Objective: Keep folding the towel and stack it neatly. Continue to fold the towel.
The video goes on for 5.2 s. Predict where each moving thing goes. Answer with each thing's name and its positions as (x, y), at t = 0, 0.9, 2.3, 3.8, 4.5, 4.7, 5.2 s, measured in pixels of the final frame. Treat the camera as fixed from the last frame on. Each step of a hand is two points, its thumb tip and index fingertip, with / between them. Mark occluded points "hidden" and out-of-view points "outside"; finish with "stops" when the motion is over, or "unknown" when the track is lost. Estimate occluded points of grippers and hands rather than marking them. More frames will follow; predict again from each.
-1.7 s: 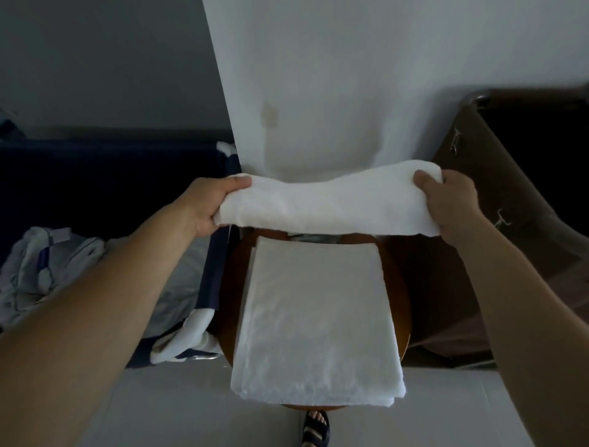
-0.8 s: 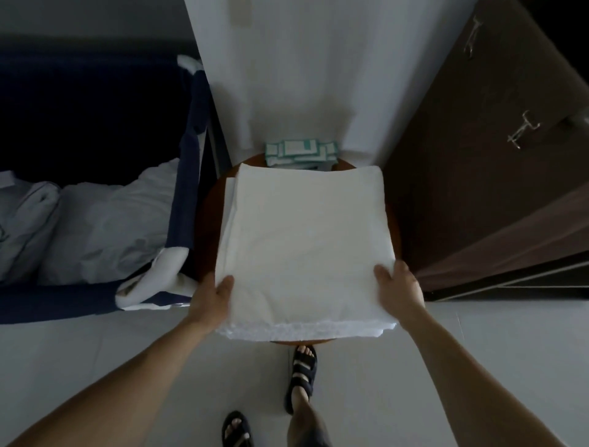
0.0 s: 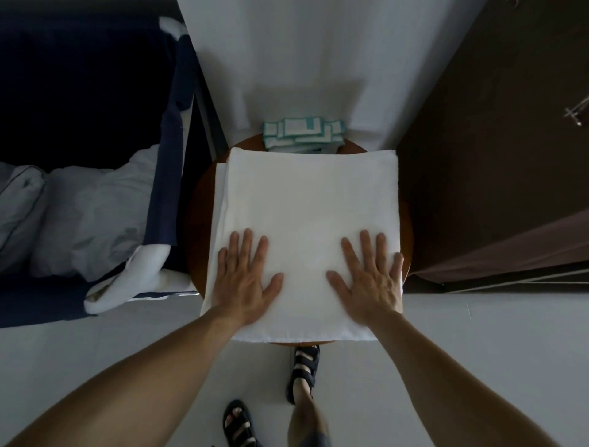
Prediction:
white towel: (118, 212) (118, 212) (134, 200) hidden (316, 206) (312, 216) (325, 184)
left hand: (278, 273)/(261, 236) (92, 179)/(57, 147) (81, 214)/(76, 185) unknown
right hand: (332, 270)/(350, 236) (157, 166)/(160, 114) (103, 186)/(110, 182) unknown

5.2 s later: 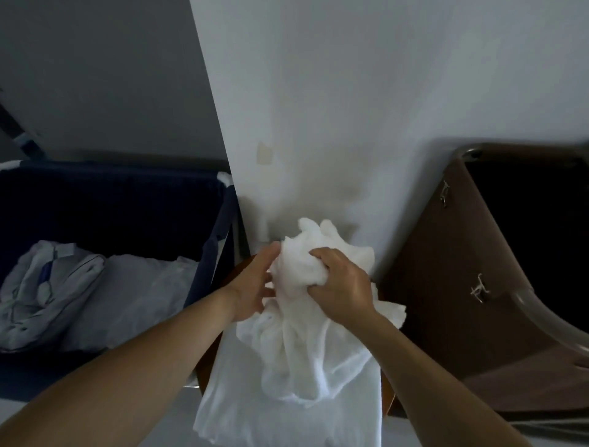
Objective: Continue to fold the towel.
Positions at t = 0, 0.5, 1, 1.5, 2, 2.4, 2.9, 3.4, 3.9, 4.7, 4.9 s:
white towel: (308, 318) (305, 331) (298, 342) (302, 322) (290, 338) (289, 342) (292, 342) (287, 331) (302, 325) (306, 333) (291, 339)
left hand: (281, 248)/(292, 259) (300, 339)/(287, 308) (280, 347)/(275, 340) (250, 226)/(267, 220) (258, 239)/(265, 248) (265, 277)/(277, 312) (304, 256)/(320, 263) (258, 209)/(275, 210) (280, 205)/(278, 217) (267, 319)/(260, 322) (260, 227)/(250, 229)
right hand: (310, 277)/(311, 248) (321, 307)/(332, 321) (293, 312)/(304, 285) (339, 259)/(349, 233) (291, 282)/(293, 236) (325, 267)/(328, 250) (303, 264)/(325, 241) (328, 265)/(325, 240) (365, 196)/(361, 188) (400, 182)/(404, 191) (329, 263)/(318, 239)

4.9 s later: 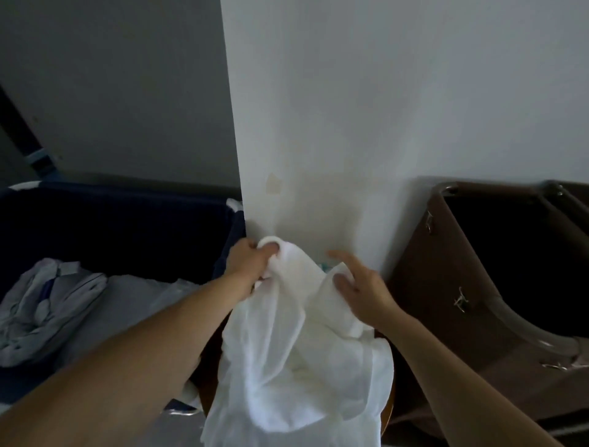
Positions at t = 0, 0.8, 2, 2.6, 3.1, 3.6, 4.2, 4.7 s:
white towel: (304, 341) (299, 348) (314, 349) (317, 349) (309, 345) (323, 351) (335, 347) (327, 354)
left hand: (278, 244)/(267, 246) (273, 288)/(277, 283) (350, 263)/(329, 270) (284, 276)/(282, 265) (295, 248)/(289, 266) (358, 289)/(347, 290) (355, 276)/(354, 285) (352, 271)/(348, 286)
right hand: (337, 275)/(328, 254) (325, 305)/(308, 297) (347, 258)/(353, 264) (374, 284)/(371, 282) (368, 306)/(372, 304) (346, 284)/(359, 271) (372, 267)/(369, 268) (357, 272)/(352, 269)

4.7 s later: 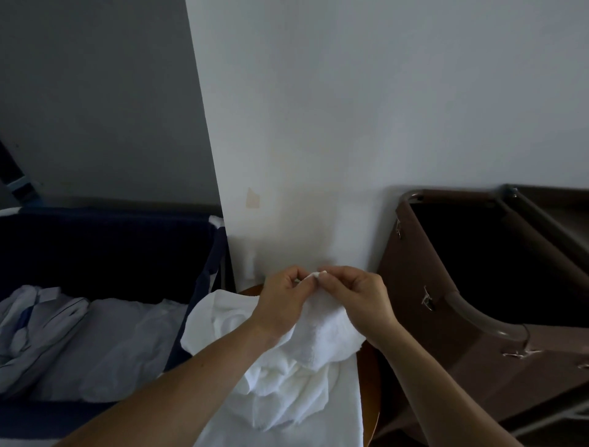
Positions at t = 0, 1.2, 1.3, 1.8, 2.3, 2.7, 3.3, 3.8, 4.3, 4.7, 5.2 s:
white towel: (294, 355) (280, 254) (283, 249) (287, 252) (309, 209) (315, 196) (321, 199) (319, 204) (321, 211) (323, 218) (311, 238)
left hand: (317, 274)/(315, 289) (325, 116)/(322, 132) (328, 97)/(329, 112) (315, 124)/(316, 137) (301, 139)/(285, 163) (295, 165)/(307, 169) (298, 171)/(302, 178) (281, 183)/(280, 182) (265, 216)/(268, 213) (249, 206)/(257, 203) (265, 186)/(274, 191)
right hand: (320, 274)/(316, 272) (364, 84)/(354, 77) (353, 91)/(344, 93) (349, 104)/(343, 136) outside outside outside outside outside outside (399, 56)/(405, 66)

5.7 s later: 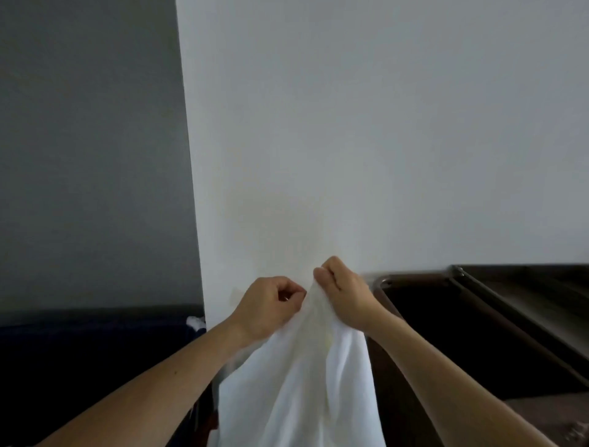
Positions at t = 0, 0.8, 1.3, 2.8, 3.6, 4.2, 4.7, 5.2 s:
white towel: (304, 378) (328, 344) (322, 339) (294, 391) (291, 425) (285, 294) (262, 327) (253, 333)
left hand: (300, 294)/(305, 298) (233, 345)/(244, 332) (209, 317)/(223, 307) (279, 292)/(287, 317) (291, 319)/(295, 332) (240, 169)/(251, 176) (231, 205)/(243, 214) (216, 209)/(225, 218)
right hand: (316, 269)/(326, 282) (377, 199)/(378, 213) (374, 204)/(377, 219) (299, 285)/(306, 300) (306, 313)/(292, 324) (322, 274)/(324, 258) (332, 360)/(324, 341) (331, 351)/(330, 341)

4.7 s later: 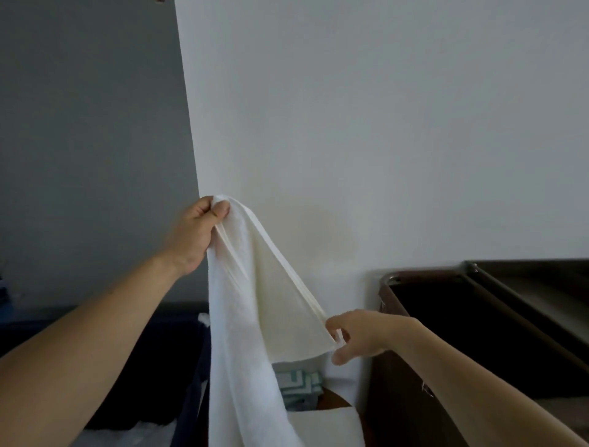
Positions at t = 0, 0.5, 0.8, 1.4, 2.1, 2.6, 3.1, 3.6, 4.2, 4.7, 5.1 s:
white towel: (258, 323) (250, 328) (249, 326) (275, 271) (259, 273) (270, 311) (284, 258) (265, 347) outside outside outside
left hand: (226, 204)/(236, 211) (211, 208)/(220, 216) (189, 213)/(196, 224) (161, 164)/(169, 171) (160, 142)/(165, 149) (181, 181)/(181, 195) (166, 96)/(170, 100) (110, 224)/(121, 228) outside (219, 421)/(219, 431) (234, 444)/outside
right hand: (329, 356)/(323, 337) (329, 347)/(329, 337) (354, 313)/(364, 312) (375, 162)/(372, 159) (395, 119)/(399, 112) (399, 177)/(402, 172) (409, 91)/(410, 86) (452, 215)/(455, 208) outside (373, 425)/(376, 427) outside

